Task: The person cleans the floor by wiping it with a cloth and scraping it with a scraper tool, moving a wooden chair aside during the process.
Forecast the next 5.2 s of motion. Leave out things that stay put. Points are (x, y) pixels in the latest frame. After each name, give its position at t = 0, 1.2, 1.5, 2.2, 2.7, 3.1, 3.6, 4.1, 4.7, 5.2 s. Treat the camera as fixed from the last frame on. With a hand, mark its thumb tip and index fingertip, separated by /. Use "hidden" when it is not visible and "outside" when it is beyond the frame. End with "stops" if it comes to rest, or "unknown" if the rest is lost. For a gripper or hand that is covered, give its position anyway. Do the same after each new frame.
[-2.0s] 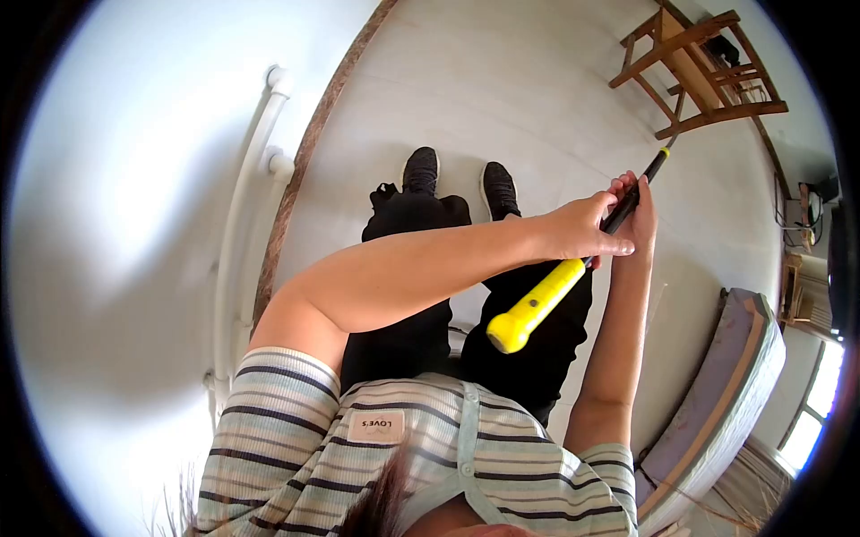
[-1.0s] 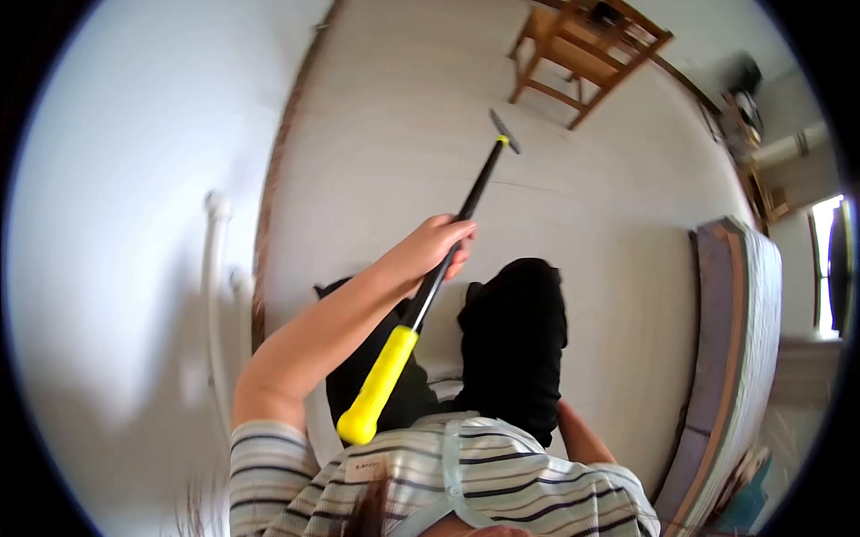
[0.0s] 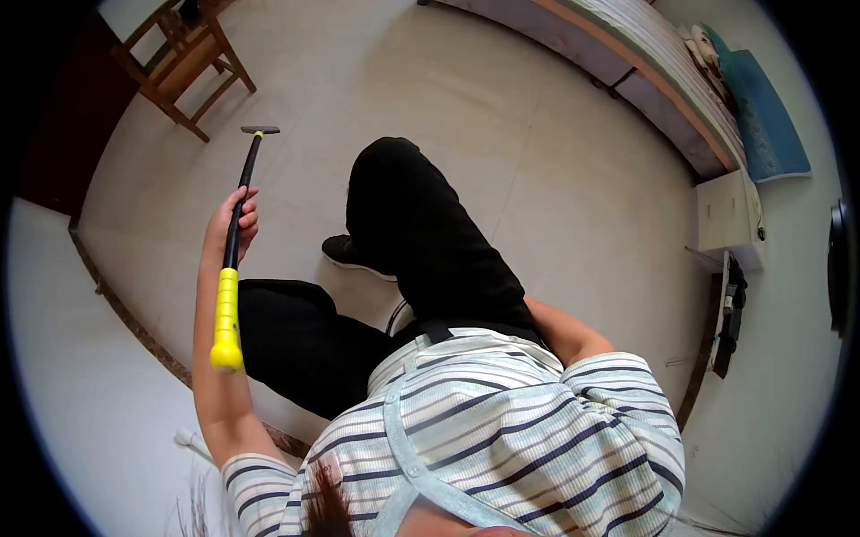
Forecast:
long black scraper with yellow grip: (236, 222) (274, 135) (291, 123) (299, 112) (279, 118) (278, 123) (260, 142) (248, 151) (235, 153) (252, 166)
gray cloth: hidden (385, 184) (391, 194) (520, 163) (456, 148) (388, 115) (401, 184) (385, 148) (350, 184) (379, 235)
left hand: (242, 187)/(254, 190) (282, 116)/(296, 120) (287, 125)/(295, 129) (298, 116)/(300, 122) (277, 125)/(277, 133) (276, 124)/(275, 134) (262, 137)/(261, 149) (254, 138)/(253, 146) (240, 145)/(241, 151) (250, 135)/(265, 137)
right hand: (499, 222)/(504, 222) (394, 226)/(396, 193) (400, 221)/(392, 214) (523, 202)/(543, 200) (443, 184)/(455, 168) (399, 128)/(398, 116) (398, 224)/(402, 209) (415, 185)/(416, 165) (346, 208)/(340, 195) (411, 267)/(396, 262)

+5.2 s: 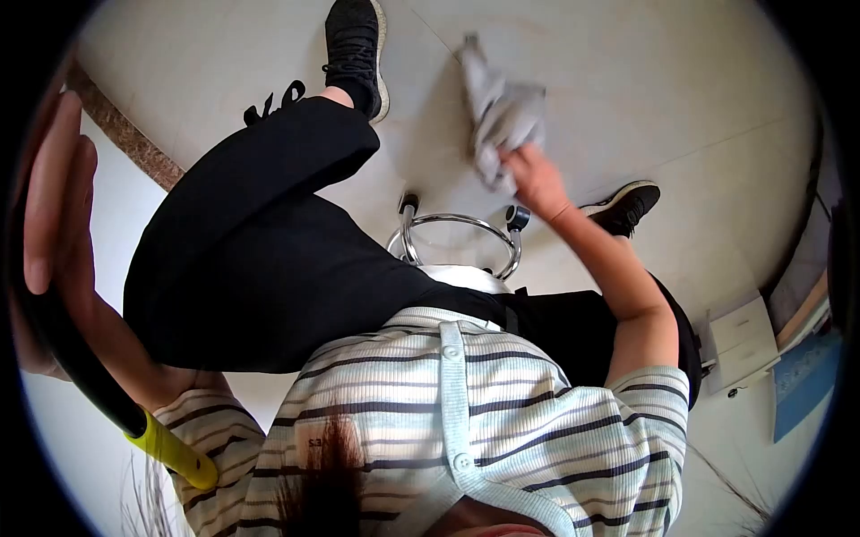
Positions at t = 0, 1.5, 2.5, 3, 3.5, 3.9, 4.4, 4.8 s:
long black scraper with yellow grip: (27, 255) (63, 240) (90, 84) hidden hidden hidden hidden hidden
gray cloth: (503, 118) hidden outside outside (547, 143) (556, 146) (647, 96) (678, 201)
right hand: (513, 172)/(499, 154) (465, 58)/(460, 32) outside (498, 24)/(493, 16) (558, 162)/(567, 140) (559, 166)/(575, 147) (643, 106)/(665, 100) (676, 195)/(673, 203)

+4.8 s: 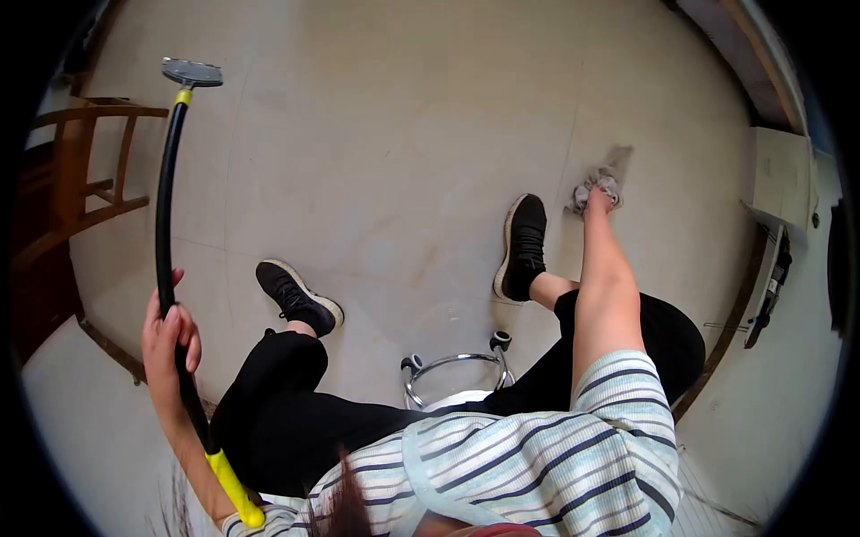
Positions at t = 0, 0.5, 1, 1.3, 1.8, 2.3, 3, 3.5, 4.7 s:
long black scraper with yellow grip: (164, 268) (156, 242) (117, 237) (135, 253) (136, 266) (135, 241) (128, 210) (290, 297) (572, 275)
gray cloth: (599, 185) (352, 81) (480, 141) (267, 155) (460, 146) (408, 163) (392, 215) (390, 242) (390, 242)
left hand: (172, 305)/(180, 270) (162, 276)/(168, 248) (119, 243)/(137, 213) (138, 258)/(152, 229) (140, 270)/(151, 238) (138, 244)/(150, 220) (133, 214)/(147, 187) (288, 287)/(296, 253) (573, 376)/(563, 321)
right hand: (593, 184)/(601, 190) (361, 109)/(364, 90) (462, 182)/(478, 162) (291, 167)/(288, 143) (453, 188)/(476, 167) (429, 199)/(418, 178) (424, 232)/(409, 212) (407, 213)/(401, 201) (579, 213)/(581, 203)

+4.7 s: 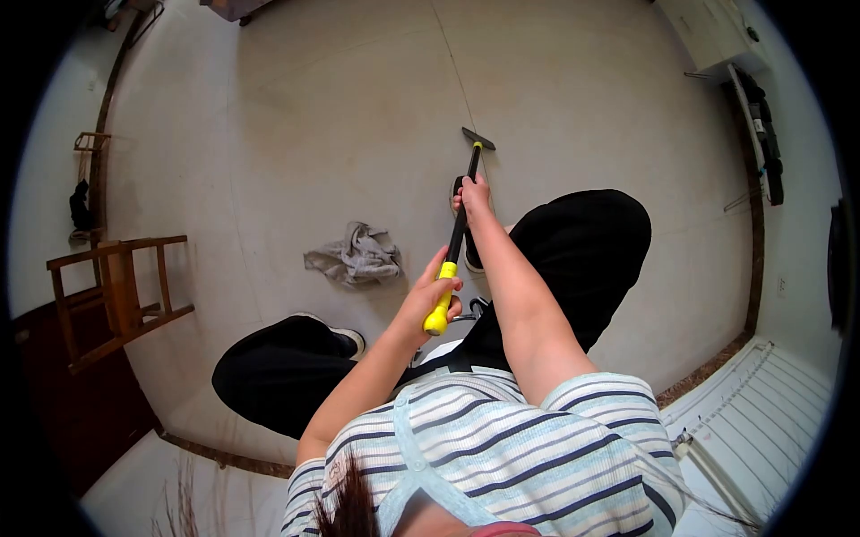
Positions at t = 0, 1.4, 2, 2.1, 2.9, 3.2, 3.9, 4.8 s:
long black scraper with yellow grip: (462, 219) (347, 250) (216, 263) (210, 254) (211, 246) (185, 257) (165, 279) (150, 329)
gray cloth: (356, 256) (356, 256) (341, 253) (347, 239) (345, 182) (348, 183) (281, 233) (354, 292)
left hand: (458, 284)/(447, 251) (351, 257)/(359, 254) (217, 261)/(231, 257) (212, 257)/(226, 251) (211, 247)/(226, 246) (184, 255)/(197, 252) (161, 267)/(173, 262) (144, 322)/(156, 312)
right hand: (465, 174)/(472, 167) (343, 206)/(347, 186) (370, 265)/(358, 260) (368, 222)/(357, 211) (350, 186)/(341, 173) (368, 176)/(362, 161) (291, 222)/(282, 212) (376, 300)/(364, 310)

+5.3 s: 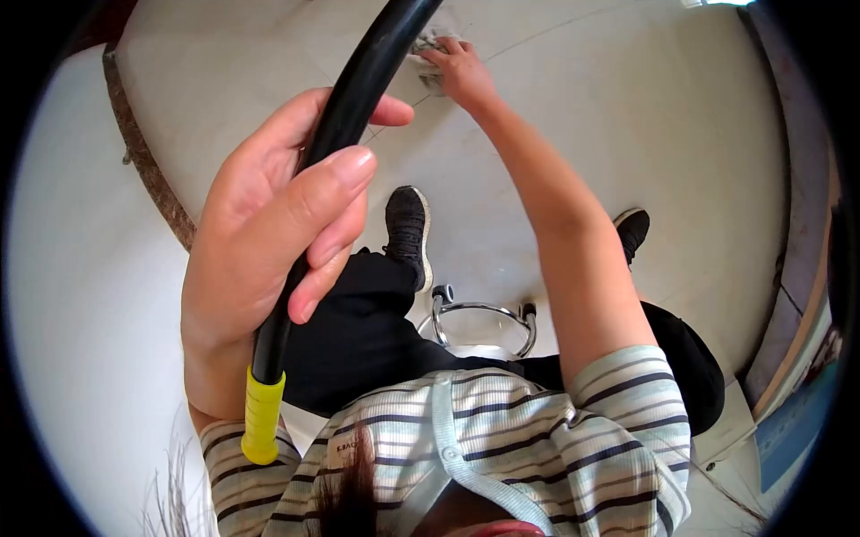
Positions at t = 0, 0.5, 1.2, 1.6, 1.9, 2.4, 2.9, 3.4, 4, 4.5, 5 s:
long black scraper with yellow grip: (333, 134) (296, 142) (341, 280) (527, 344) (514, 333) (505, 313) (505, 318) (505, 315) (512, 298) (378, 279) (397, 261)
gray cloth: (433, 60) (442, 161) (555, 204) (552, 212) (552, 212) (552, 212) (552, 212) (552, 212) (552, 212) (552, 212) (555, 174)
left hand: (356, 134)/(390, 114) (313, 163)/(349, 136) (379, 275)/(414, 230) (553, 340)/(544, 319) (497, 305)/(506, 274) (507, 290)/(506, 280) (512, 294)/(509, 285) (509, 289)/(507, 279) (510, 255)/(500, 220) (421, 297)/(425, 228) (415, 276)/(411, 218)
right hand: (439, 68)/(422, 53) (443, 183)/(430, 173) (533, 203)/(549, 176) (529, 415)/(550, 367) (530, 415)/(537, 383) (515, 393)/(521, 363) (517, 396)/(524, 366) (516, 393)/(523, 363) (505, 369)/(517, 334) (511, 261)/(532, 231) (568, 191)/(584, 173)

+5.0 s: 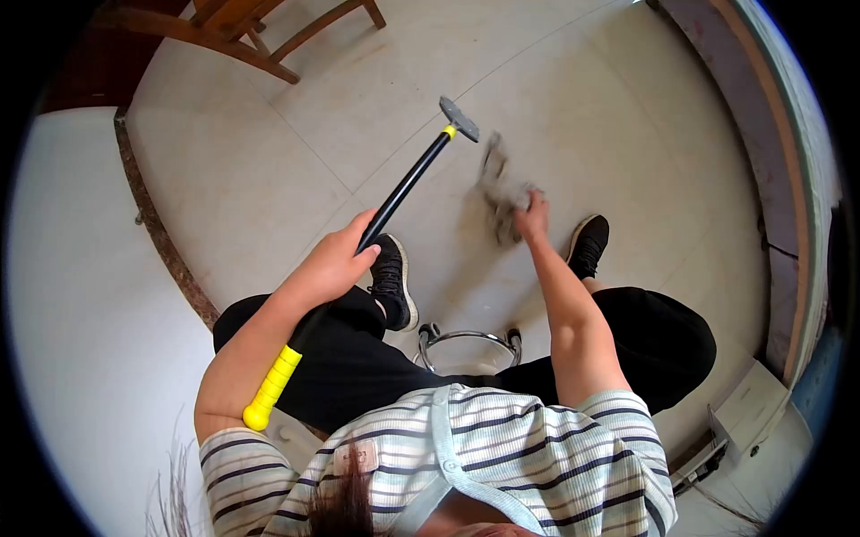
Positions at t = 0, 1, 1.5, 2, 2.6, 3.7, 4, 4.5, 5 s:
long black scraper with yellow grip: (364, 242) (464, 258) (504, 218) (582, 158) (614, 139) (575, 93) (564, 96) (533, 80) (490, 79)
gray cloth: (504, 199) (732, 143) (602, 348) (644, 339) (674, 222) (660, 164) (594, 165) (619, 173) (613, 186)
left hand: (377, 249)/(372, 212) (466, 291)/(472, 233) (518, 240)/(507, 189) (591, 179)/(576, 142) (622, 167)/(600, 128) (594, 121)/(557, 81) (583, 129)/(546, 90) (555, 105)/(515, 68) (504, 105)/(480, 71)
right hand: (517, 210)/(528, 192) (771, 152)/(777, 146) (611, 357)/(619, 354) (628, 339)/(648, 343) (665, 242)/(678, 231) (652, 185)/(666, 168) (581, 189)/(595, 166) (611, 184)/(627, 172) (612, 194)/(627, 170)

